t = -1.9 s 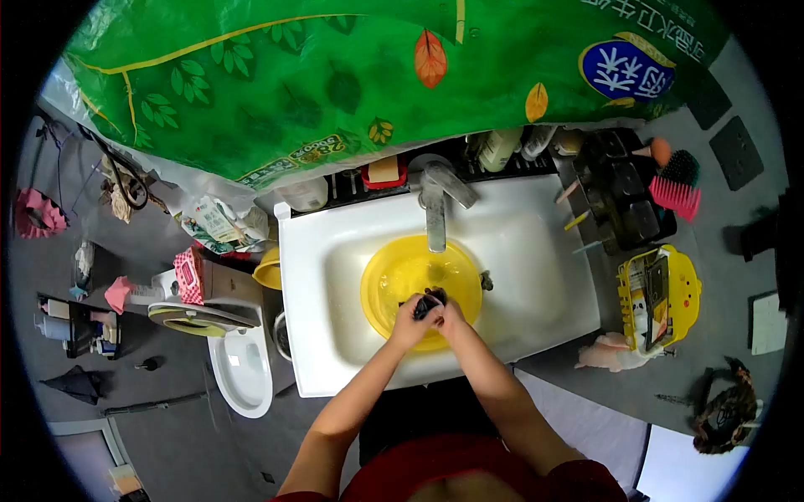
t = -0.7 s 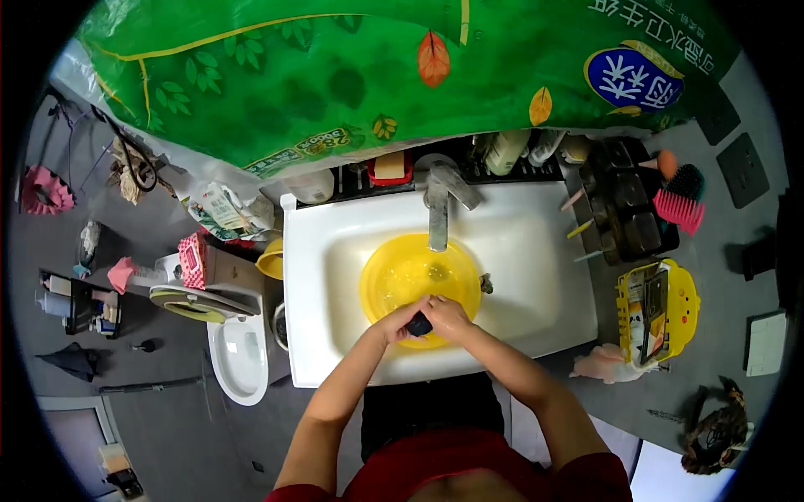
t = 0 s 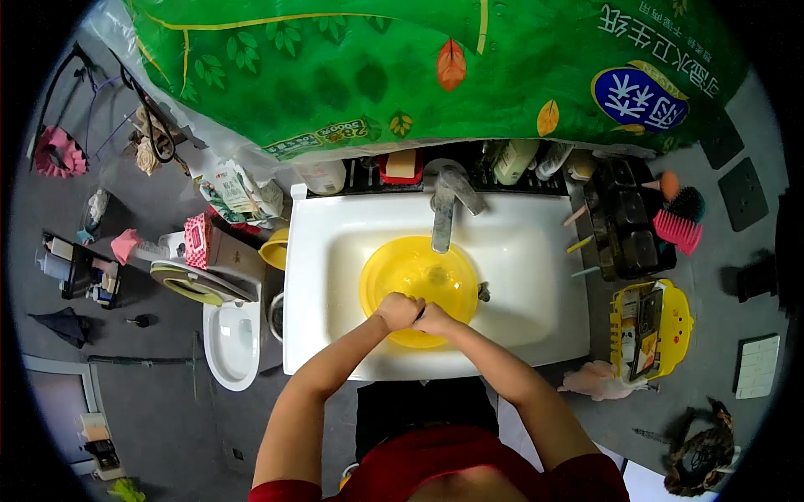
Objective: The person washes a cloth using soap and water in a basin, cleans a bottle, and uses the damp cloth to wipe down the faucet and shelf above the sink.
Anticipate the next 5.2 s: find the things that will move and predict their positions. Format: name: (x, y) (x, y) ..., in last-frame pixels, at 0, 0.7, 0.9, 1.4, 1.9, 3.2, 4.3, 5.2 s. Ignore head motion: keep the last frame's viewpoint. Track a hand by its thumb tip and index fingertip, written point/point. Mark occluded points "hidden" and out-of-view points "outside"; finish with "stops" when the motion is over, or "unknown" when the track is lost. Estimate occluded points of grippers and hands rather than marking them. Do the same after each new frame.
dark cloth: (420, 312) (421, 313) (415, 321) (405, 307) (339, 300) (356, 289) (429, 297) (423, 298)
yellow plastic basin: (418, 290) (418, 290) (418, 290) (420, 290) (404, 304) (421, 293) stops
left hand: (414, 313)/(412, 310) (416, 326)/(417, 319) (409, 324)/(408, 317) (397, 309)/(394, 301) (357, 308)/(352, 302) (372, 301)/(362, 298) (432, 295)/(424, 296) (413, 291)/(411, 288)
right hand: (412, 324)/(415, 322) (423, 318)/(423, 307) (410, 329)/(419, 325) (446, 310)/(461, 294) (449, 322)/(449, 316) (462, 313)/(472, 296) (475, 297)/(471, 292) (463, 314)/(459, 312)

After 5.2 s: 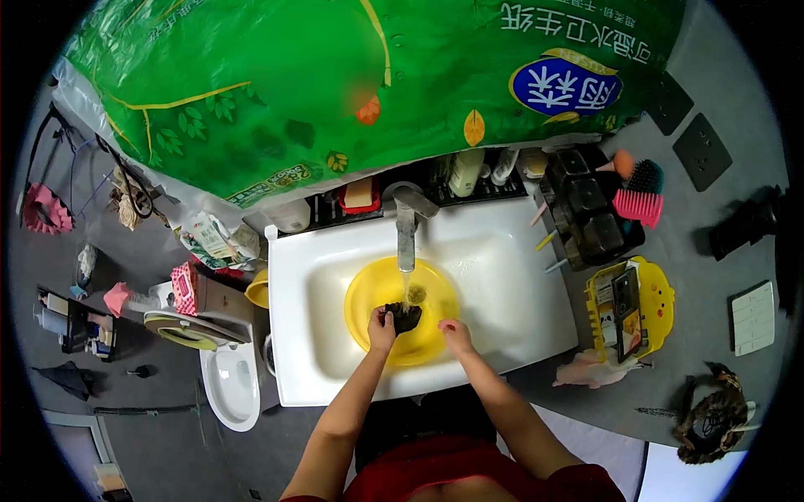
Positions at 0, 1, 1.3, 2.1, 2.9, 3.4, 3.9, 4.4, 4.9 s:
white pump bottle: (291, 215) (291, 215) (291, 215) (260, 221) (281, 313) stops
small tube with brown cap: hidden hidden hidden hidden (271, 198) (271, 198) (279, 193) (273, 210) (273, 273)
green printed plastic sheet: (358, 88) (358, 88) (358, 88) (358, 88) (378, 44) (387, 45) (371, 42) (351, 41) (337, 50)
left hand: (390, 312)/(389, 310) (383, 310)/(377, 301) (329, 276)/(305, 277) (276, 223)/(241, 230) (297, 329)/(257, 318) (242, 222)/(247, 210) (202, 187)/(208, 181) (203, 193)/(206, 197) (202, 201)/(202, 200)
right hand: (444, 327)/(439, 326) (439, 325)/(435, 323) (424, 327)/(420, 324) (378, 264)/(373, 241) (318, 163)/(322, 162) (336, 142)/(342, 139) (299, 194)/(309, 182) (288, 211)/(292, 205) (283, 272)/(283, 265)

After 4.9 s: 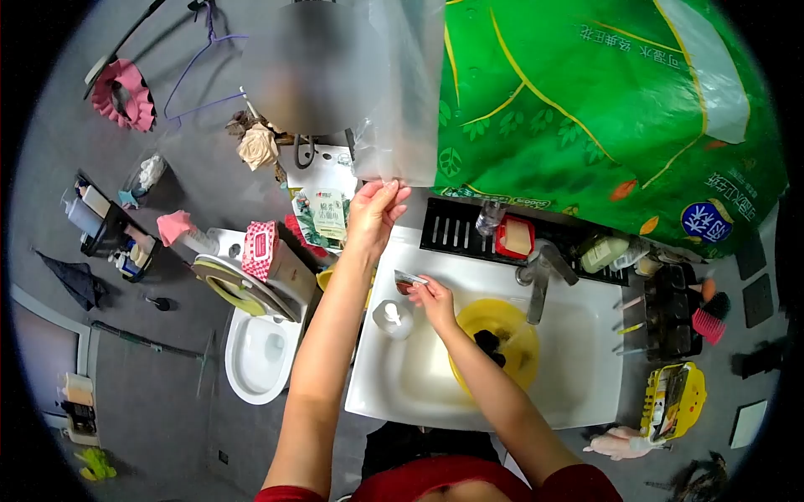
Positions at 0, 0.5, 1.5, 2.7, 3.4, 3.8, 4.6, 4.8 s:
dark cloth: (490, 346) (490, 346) (490, 346) (490, 346) (490, 346) (490, 346) (463, 341) (459, 358)
small clear bottle: (490, 217) (488, 224) (387, 354) (381, 349) stops
red soap dish with soap: (515, 237) (515, 237) (515, 237) (516, 265) (385, 386) (369, 380) stops
green printed plastic sheet: (578, 113) (595, 102) (580, 129) (602, 127) (603, 165) stops
left hand: (391, 184)/(390, 183) (390, 184)/(388, 182) (391, 182)/(391, 179) (390, 184)/(389, 181) (357, 267)/(356, 245) (383, 347)/(389, 341) (470, 358)/(470, 344) (495, 352)/(487, 350)
right hand: (418, 285)/(416, 277) (478, 241)/(497, 232) (379, 368)/(390, 342) (531, 275)/(525, 283) (403, 391)/(401, 390) (399, 384)/(397, 390) (511, 366)/(506, 365) (515, 359)/(510, 358)

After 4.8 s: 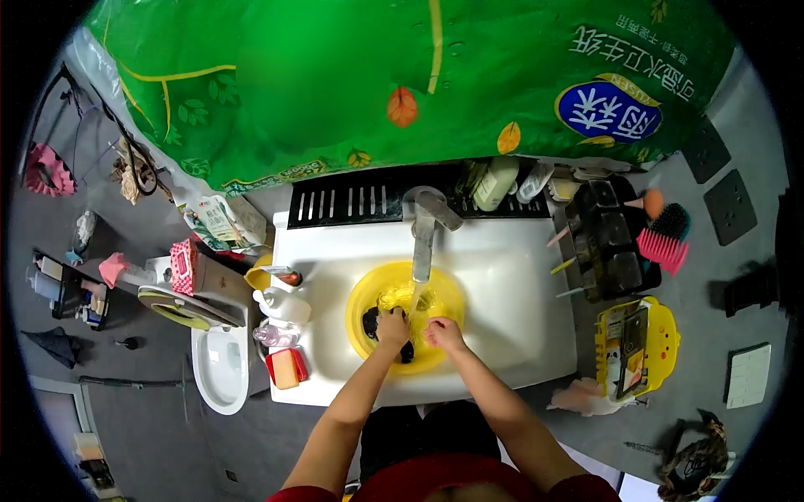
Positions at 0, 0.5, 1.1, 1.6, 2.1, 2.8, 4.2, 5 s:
light green pump bottle: (495, 183) (495, 183) (510, 187) (497, 305) (320, 283) (290, 274) (277, 274) (277, 274)
dark green glass bottle: (469, 178) (469, 178) (476, 178) (435, 295) (303, 367) (285, 368) (408, 325) (389, 338)
small white cap: hidden (509, 185) (509, 185) (509, 185) (509, 185) (509, 185) (494, 206) (409, 326)
left hand: (406, 317)/(399, 317) (398, 274)/(393, 267) (486, 196)/(470, 168) (453, 299)/(436, 274) (321, 368)/(297, 353) (301, 370)/(280, 357) (424, 341)/(407, 320) (387, 356)/(380, 331)
right hand: (430, 322)/(426, 322) (490, 233)/(503, 224) (496, 196)/(525, 184) (482, 319)/(519, 298) (319, 301)/(336, 272) (297, 292)/(297, 262) (480, 209)/(495, 195) (413, 341)/(402, 310)

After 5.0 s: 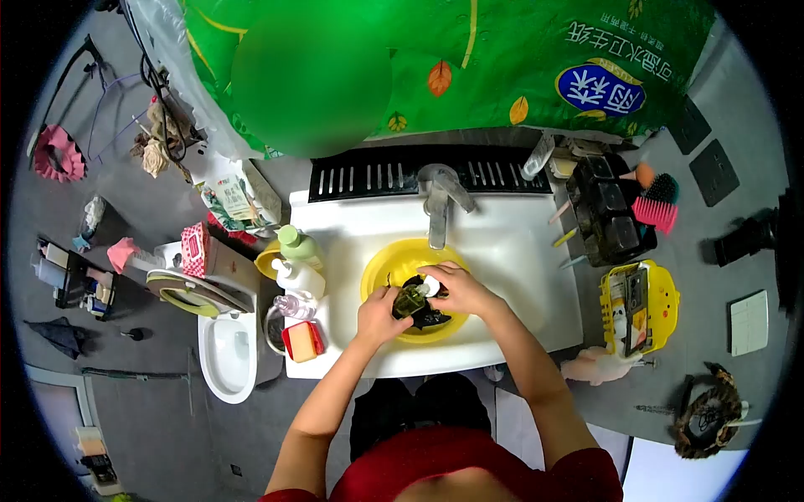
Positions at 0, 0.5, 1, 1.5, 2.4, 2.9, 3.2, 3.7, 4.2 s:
dark green glass bottle: (410, 300) (406, 316) (406, 321) (398, 322) (389, 313) (360, 264) (332, 225) (310, 215) (307, 221)
left hand: (408, 318)/(401, 293) (397, 337)/(395, 312) (395, 341)/(391, 313) (387, 340)/(384, 316) (384, 333)/(373, 311) (336, 326)/(324, 313) (327, 323)/(325, 315) (329, 322)/(329, 315) (411, 292)/(413, 287)
right hand: (433, 300)/(423, 269) (414, 313)/(412, 299) (412, 302)/(421, 323) (404, 306)/(419, 322) (387, 308)/(397, 295) (349, 274)/(358, 266) (320, 236)/(335, 217) (306, 231)/(317, 211) (474, 209)/(478, 199)

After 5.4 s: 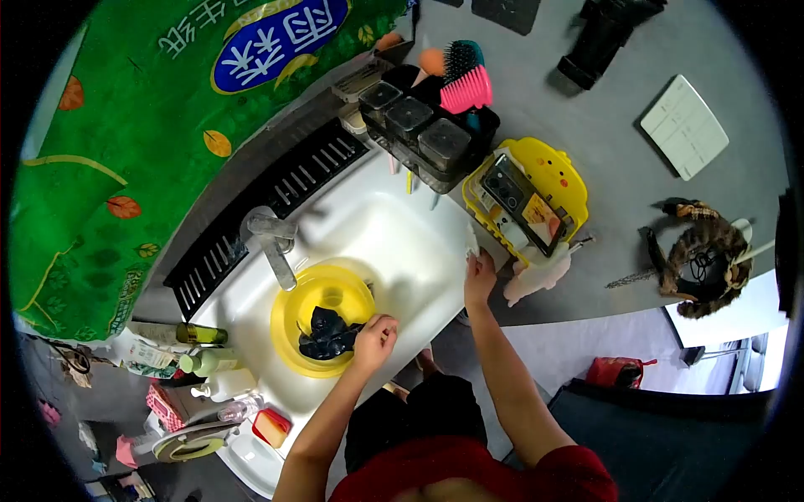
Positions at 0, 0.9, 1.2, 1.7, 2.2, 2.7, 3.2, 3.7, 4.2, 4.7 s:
dark cloth: (329, 335) (323, 316) (322, 326) (332, 320) (329, 310) (321, 317) (334, 327) (321, 337) stops
left hand: (394, 330)/(395, 324) (325, 331)/(302, 317) (326, 311)/(326, 320) (306, 310)/(310, 320) (315, 324)/(312, 319) (315, 313)/(321, 322) (312, 325)/(309, 328) (287, 337)/(291, 340) (284, 339)/(297, 344) (330, 347)/(326, 341)
right hand: (471, 255)/(478, 248) (329, 315)/(340, 318) (321, 301)/(318, 318) (321, 306)/(326, 310) (334, 302)/(342, 306) (316, 304)/(314, 319) (345, 319)/(333, 298) (327, 326)/(319, 330) (319, 347)/(307, 330) (316, 329)/(312, 326)

